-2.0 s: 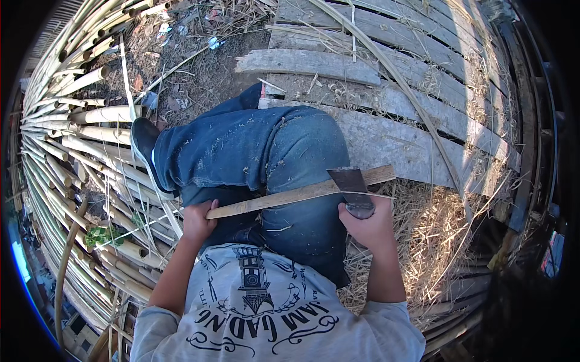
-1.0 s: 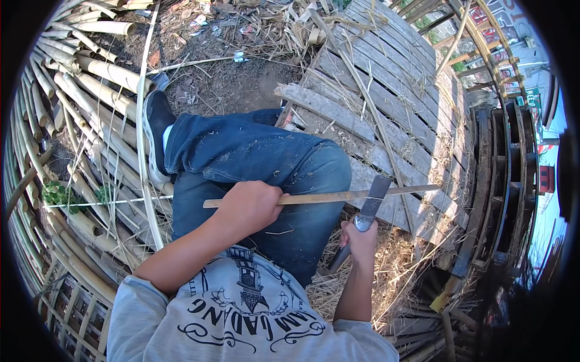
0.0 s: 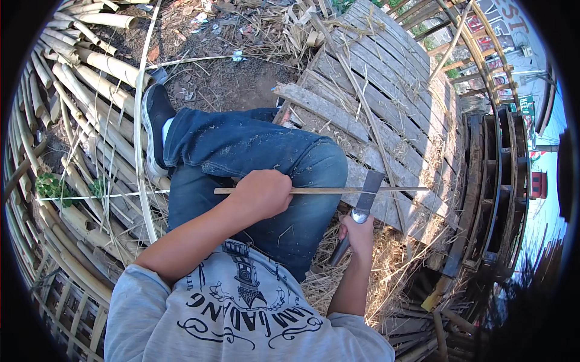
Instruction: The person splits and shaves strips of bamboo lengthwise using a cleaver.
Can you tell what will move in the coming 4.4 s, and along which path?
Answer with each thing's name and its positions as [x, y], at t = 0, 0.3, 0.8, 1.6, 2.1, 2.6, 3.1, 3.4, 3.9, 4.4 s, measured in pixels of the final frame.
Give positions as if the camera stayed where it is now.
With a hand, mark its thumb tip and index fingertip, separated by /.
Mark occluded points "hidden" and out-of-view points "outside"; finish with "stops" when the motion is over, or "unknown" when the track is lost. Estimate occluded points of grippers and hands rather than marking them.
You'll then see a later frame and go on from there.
steel cleaver with metal handle: [362, 211] [361, 214] [345, 214] [363, 214] [358, 213] [336, 215] [336, 242] [361, 223] [350, 208] [347, 203]
flat bamboo strip: [319, 191] [320, 191] [321, 190] [324, 191] [328, 192] [322, 194] [265, 194] [265, 197] [254, 201] [242, 203]
left hand: [286, 194]/[277, 194] [288, 192]/[280, 191] [288, 192]/[282, 190] [285, 192]/[277, 191] [280, 199]/[272, 195] [265, 202]/[261, 195] [189, 201]/[186, 198] [202, 209]/[184, 194] [188, 206]/[179, 197] [183, 207]/[177, 201]
right hand: [342, 216]/[348, 219] [341, 221]/[347, 226] [324, 226]/[332, 228] [335, 218]/[339, 225] [336, 216]/[340, 222] [316, 225]/[321, 229] [303, 264]/[307, 258] [339, 225]/[342, 230] [324, 219]/[329, 224] [324, 215]/[326, 220]

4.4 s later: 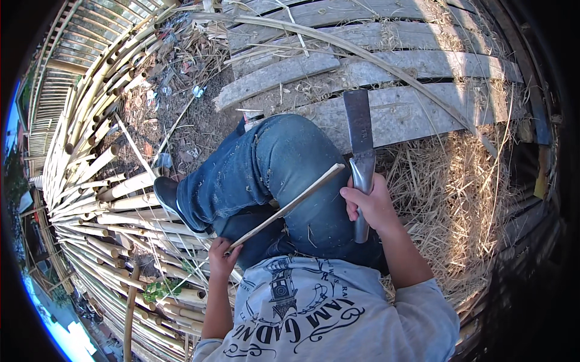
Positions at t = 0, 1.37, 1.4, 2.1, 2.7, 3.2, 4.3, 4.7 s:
steel cleaver with metal handle: [362, 156] [356, 171] [356, 171] [420, 153] [399, 155] [395, 154] [370, 163] [423, 155]
flat bamboo strip: [286, 208] [293, 207] [293, 208] [293, 206] [295, 205] [296, 205] [300, 203] [300, 201]
left hand: [239, 247]/[230, 247] [231, 241]/[229, 240] [230, 241]/[228, 240] [232, 239]/[230, 238] [233, 238]/[230, 239] [233, 237]/[230, 238] stops
right hand: [341, 190]/[350, 192] [349, 200]/[357, 200] [347, 200]/[355, 200] [376, 177]/[388, 183] [363, 187]/[374, 190] [359, 191]/[368, 195] [344, 200]/[355, 200] [383, 171]/[391, 179]

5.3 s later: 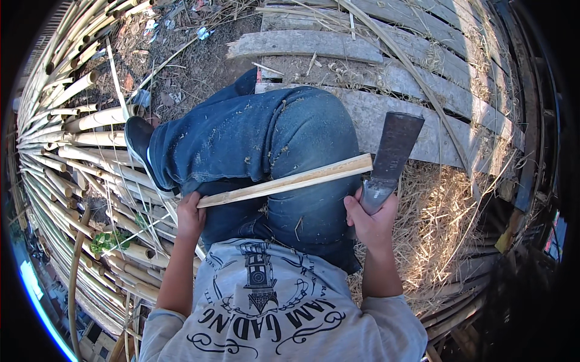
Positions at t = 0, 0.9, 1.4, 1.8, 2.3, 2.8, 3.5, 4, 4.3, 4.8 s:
steel cleaver with metal handle: [386, 169] [427, 176] [413, 170] [418, 171] [430, 173] [392, 169] [372, 170] [371, 165] [375, 165] [377, 164]
right hand: [346, 197]/[356, 199] [369, 190]/[377, 198] [377, 189]/[386, 194] [368, 191]/[377, 196] [382, 187]/[392, 190] [355, 194]/[364, 197] [345, 200]/[351, 201] [351, 195]/[356, 195] [351, 195]/[358, 196] [362, 191]/[366, 194]

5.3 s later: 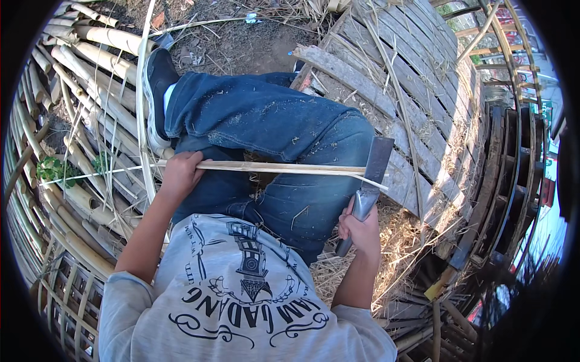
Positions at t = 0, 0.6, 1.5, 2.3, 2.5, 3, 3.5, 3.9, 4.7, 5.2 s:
steel cleaver with metal handle: [371, 186] [391, 195] [387, 196] [391, 188] [391, 191] [386, 187] [382, 183] [383, 184] [378, 178] [376, 177]
flat bamboo strip: [279, 167] [301, 167] [334, 168] [361, 156] [362, 157] [361, 151] [362, 152] stops
left hand: [207, 163]/[196, 163] [238, 164]/[231, 161] [268, 158]/[262, 154] [310, 144]/[298, 138] [314, 145]/[301, 136] [316, 143]/[297, 136] [322, 145]/[302, 137] [328, 148]/[309, 141] [333, 151]/[314, 145] [334, 152]/[314, 146]
right hand: [342, 215]/[348, 215] [362, 214]/[366, 213] [361, 216]/[365, 221] [372, 205]/[376, 209] [369, 212]/[373, 216] [362, 208]/[368, 212] [358, 205]/[361, 211] [358, 208]/[363, 210] [361, 198]/[366, 199] [357, 197]/[361, 199]

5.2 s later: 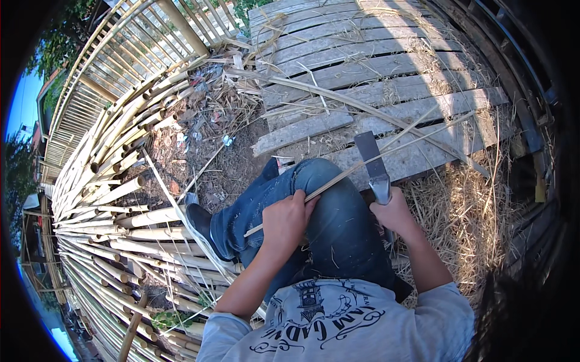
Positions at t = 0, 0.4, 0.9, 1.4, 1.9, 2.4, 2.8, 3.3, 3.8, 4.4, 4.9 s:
steel cleaver with metal handle: [377, 176] [374, 181] [369, 186] [369, 188] [376, 193] [372, 191] [366, 197] [358, 201] [353, 212] [347, 214] [344, 226]
flat bamboo strip: [339, 176] [337, 178] [340, 179] [339, 182] [338, 186] [343, 180] [323, 192] [326, 195] [327, 201] [322, 199] [321, 201]
left hand: [316, 199]/[299, 207] [318, 198]/[299, 206] [317, 198]/[300, 205] [325, 197]/[309, 203] [339, 194]/[321, 200] [342, 191]/[333, 198] [294, 211]/[269, 194] [272, 222]/[268, 214] [272, 226]/[266, 215] [284, 219]/[277, 209] [291, 221]/[285, 209]
right hand: [376, 205]/[379, 204] [369, 219]/[373, 211] [363, 225]/[370, 218] [364, 228]/[369, 221] [374, 227]/[376, 220] [374, 223]/[375, 218] [358, 223]/[363, 220] [353, 234]/[361, 229] [354, 249]/[363, 245] [345, 251]/[354, 248] [349, 261]/[356, 258]

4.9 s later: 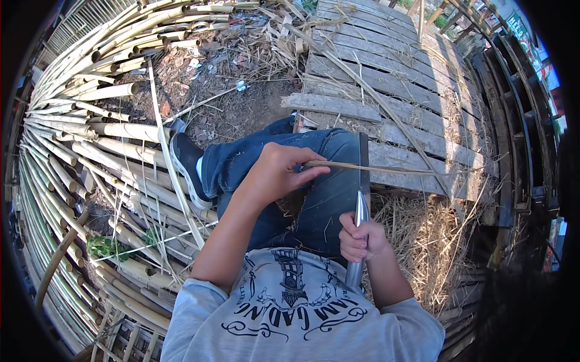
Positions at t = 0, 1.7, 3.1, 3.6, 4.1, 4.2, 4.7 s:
steel cleaver with metal handle: [362, 199] [377, 178] [388, 188] [387, 209] [354, 197] [338, 201] [395, 196]
flat bamboo strip: [358, 167] [350, 176] [354, 189] [305, 175] [320, 82] [306, 62] [355, 86]
left hand: [321, 174]/[320, 161] [318, 174]/[312, 171] [261, 176]/[254, 170] [230, 117]/[243, 88] [341, 154]/[336, 140] [332, 143]/[335, 141] [304, 155]/[307, 177]
right hand: [357, 232]/[361, 233] [369, 179]/[358, 165] [365, 204]/[365, 189] [382, 224]/[387, 227] [338, 215]/[341, 209] [325, 223]/[329, 211] [369, 209]/[371, 199]

